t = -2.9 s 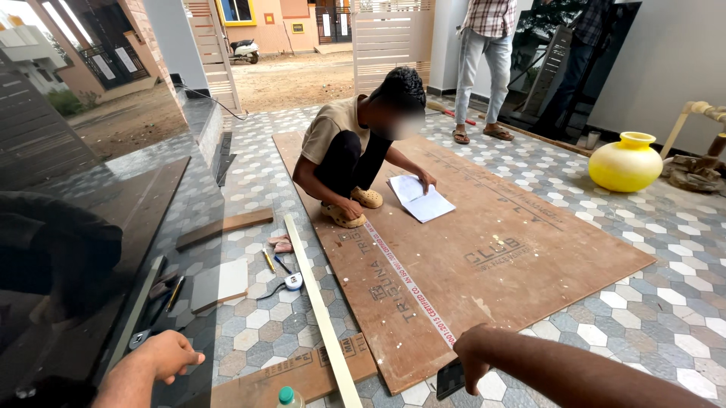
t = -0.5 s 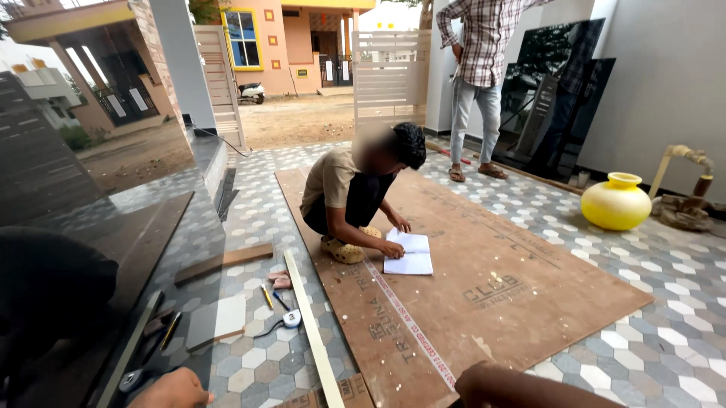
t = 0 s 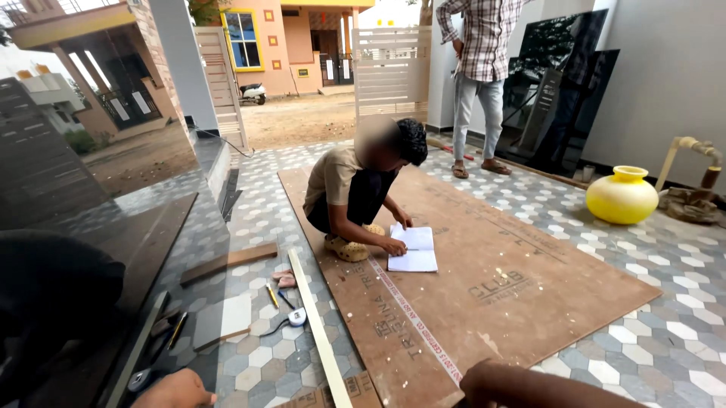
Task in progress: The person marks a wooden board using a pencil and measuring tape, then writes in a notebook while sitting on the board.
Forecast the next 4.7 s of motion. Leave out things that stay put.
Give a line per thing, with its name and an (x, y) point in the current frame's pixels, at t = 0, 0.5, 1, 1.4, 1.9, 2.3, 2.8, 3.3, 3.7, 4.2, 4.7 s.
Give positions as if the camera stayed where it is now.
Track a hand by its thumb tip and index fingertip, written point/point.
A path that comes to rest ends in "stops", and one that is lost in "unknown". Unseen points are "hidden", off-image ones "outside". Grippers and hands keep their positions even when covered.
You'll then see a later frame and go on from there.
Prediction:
black smartphone: hidden hidden outside (453, 390) (469, 357) (470, 360) (476, 367) (488, 371) (484, 370) (485, 367) (482, 357)
left hand: (212, 396)/(199, 397) (206, 397)/(194, 391) (208, 400)/(193, 404) (208, 405)/(196, 405) outside/(186, 407) stops

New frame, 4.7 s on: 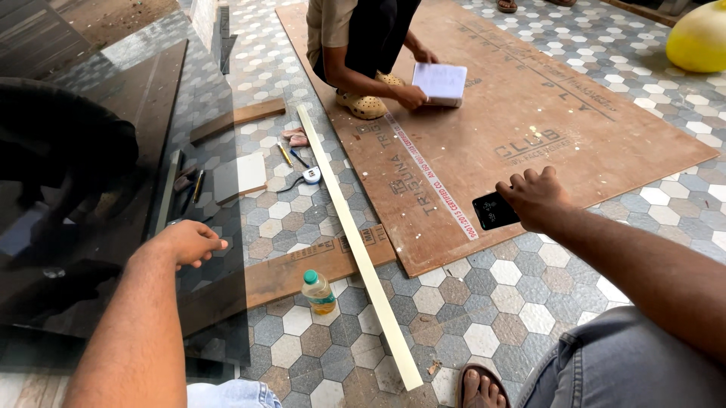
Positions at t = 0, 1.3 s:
black smartphone: (499, 209) (512, 222)
left hand: (225, 247)/(215, 246) (237, 184)/(228, 192)
right hand: (525, 215)/(508, 188) (538, 243)/(533, 211)

